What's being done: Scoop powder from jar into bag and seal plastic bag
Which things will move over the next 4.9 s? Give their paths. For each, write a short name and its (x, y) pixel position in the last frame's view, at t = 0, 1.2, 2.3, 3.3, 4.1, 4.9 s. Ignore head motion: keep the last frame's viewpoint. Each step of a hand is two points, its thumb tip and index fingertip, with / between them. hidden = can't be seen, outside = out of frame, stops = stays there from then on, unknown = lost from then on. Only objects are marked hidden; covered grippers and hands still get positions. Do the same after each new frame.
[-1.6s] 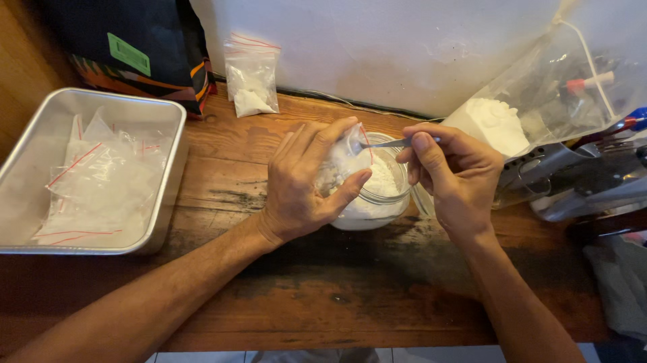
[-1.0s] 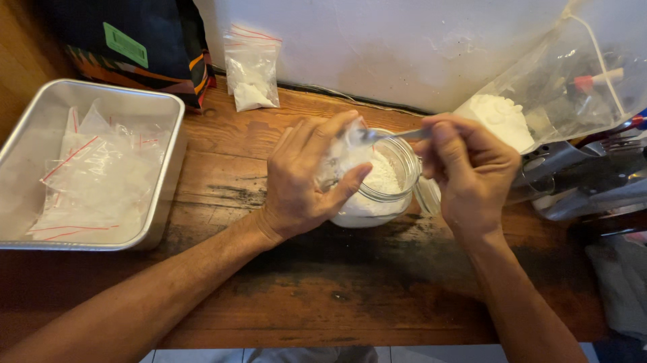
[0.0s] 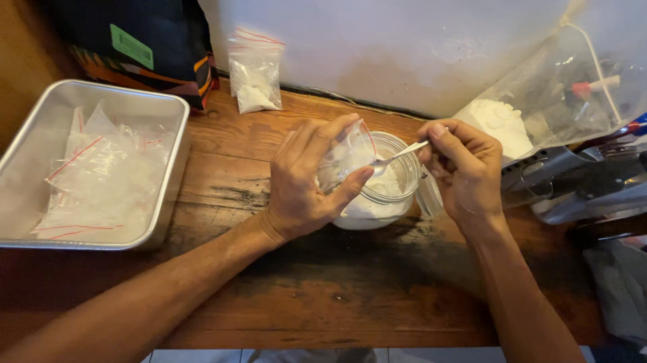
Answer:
small metal spoon: (401, 153) (402, 143) (412, 138) (416, 147) (401, 146) (405, 161)
right hand: (433, 128)/(420, 134) (437, 135)/(424, 134) (459, 128)/(447, 127) (460, 124)/(446, 129) (439, 136)/(429, 134) (433, 139)/(422, 146)

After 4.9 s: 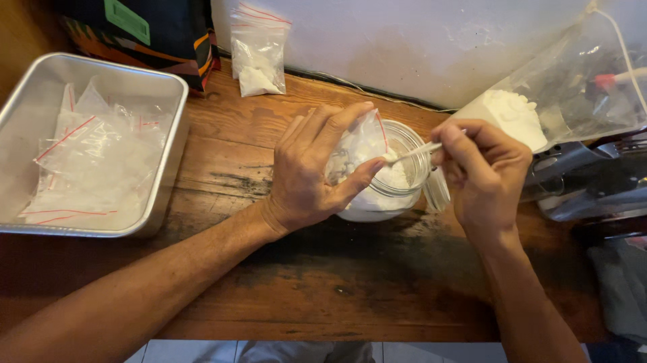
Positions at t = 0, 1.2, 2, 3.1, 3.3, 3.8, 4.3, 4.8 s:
small metal spoon: (417, 151) (413, 137) (412, 138) (415, 137) (422, 134) (401, 168) (424, 144) (413, 140)
right hand: (448, 129)/(436, 135) (445, 127)/(432, 124) (448, 127)/(436, 125) (454, 131)/(441, 127) (459, 129)/(447, 127) (424, 146)/(411, 151) (468, 120)/(452, 125) (450, 133)/(438, 130)

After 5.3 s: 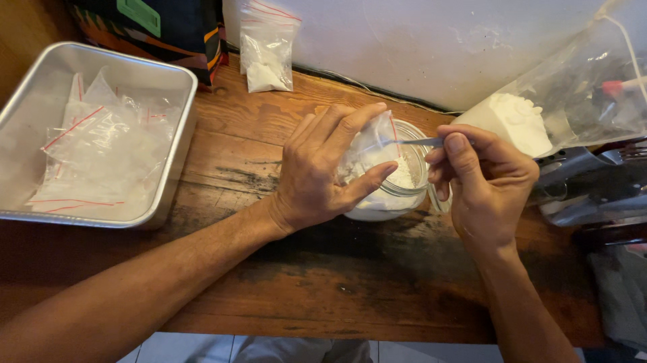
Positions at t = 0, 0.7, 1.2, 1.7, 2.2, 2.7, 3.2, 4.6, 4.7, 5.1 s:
small clear zip bag with red seal: (369, 147) (331, 112) (367, 143) (368, 144) stops
small metal spoon: (420, 142) (432, 132) (409, 169) (421, 152) (441, 137) (447, 134) (419, 145) stops
left hand: (396, 162)/(382, 107) (347, 110)/(347, 83) (392, 159)/(380, 103) (395, 158)/(381, 104) (394, 160)/(381, 105) (397, 164)/(382, 108) stops
right hand: (456, 137)/(442, 132) (486, 126)/(474, 124) (433, 152)/(421, 151) (454, 133)/(443, 135) (487, 121)/(474, 126) (510, 126)/(497, 126) (457, 137)/(445, 135) stops

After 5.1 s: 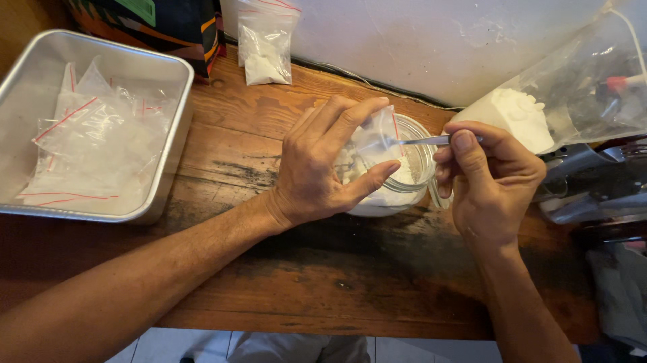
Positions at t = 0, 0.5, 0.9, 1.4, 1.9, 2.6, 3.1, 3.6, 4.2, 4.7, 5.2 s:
small clear zip bag with red seal: (370, 142) (349, 123) (355, 128) (366, 139) stops
small metal spoon: (425, 141) (443, 122) (429, 142) (416, 155) (455, 126) (421, 138) stops
left hand: (399, 161)/(385, 102) (372, 128)/(361, 83) (380, 138)/(364, 86) (394, 154)/(381, 98) stops
right hand: (463, 133)/(453, 129) (499, 127)/(489, 126) (465, 127)/(457, 128) (443, 140)/(434, 138) (513, 119)/(499, 121) (462, 132)/(453, 128) stops

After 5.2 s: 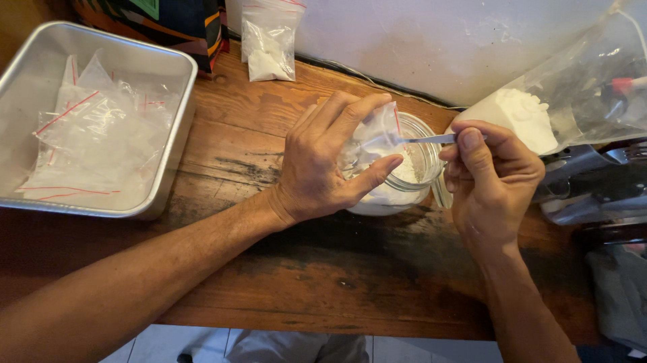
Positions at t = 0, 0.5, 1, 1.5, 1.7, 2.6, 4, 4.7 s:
small clear zip bag with red seal: (373, 139) (372, 139) (334, 92) (352, 104) (355, 106) (373, 124) (375, 133) (375, 135)
small metal spoon: (428, 139) (438, 131) (405, 155) (409, 151) (407, 149) (419, 143) (402, 148) (442, 110)
left hand: (401, 155)/(388, 98) (401, 155)/(390, 98) (345, 83)/(357, 62) (368, 110)/(366, 70) (371, 112)/(368, 72) (388, 139)/(387, 88) (396, 155)/(394, 89) (398, 157)/(393, 90)
right hand: (471, 133)/(459, 127) (484, 126)/(473, 121) (421, 139)/(417, 134) (422, 136)/(414, 129) (416, 133)/(411, 127) (634, 200)/(637, 204) (405, 139)/(394, 138) (478, 82)/(453, 93)

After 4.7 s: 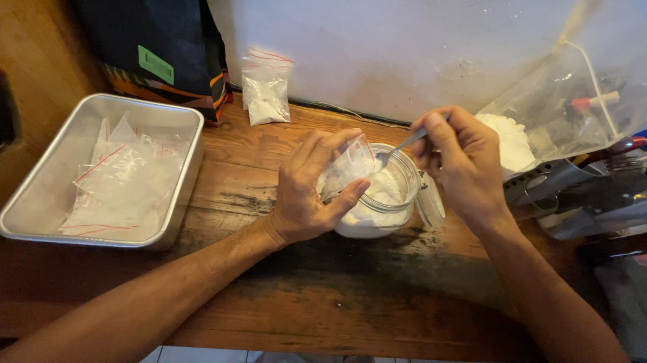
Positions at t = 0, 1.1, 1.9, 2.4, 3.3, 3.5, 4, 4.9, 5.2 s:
small metal spoon: (406, 142) (392, 152) (396, 154) (396, 154) (399, 155) (397, 160) (388, 151) (395, 158) (394, 158)
right hand: (436, 117)/(417, 126) (420, 130)/(404, 142) (431, 132)/(412, 138) (426, 138)/(406, 141) (435, 139)/(417, 142) (431, 145)/(415, 145) (421, 133)/(405, 137) (425, 144)/(409, 146) (429, 148)/(414, 146)

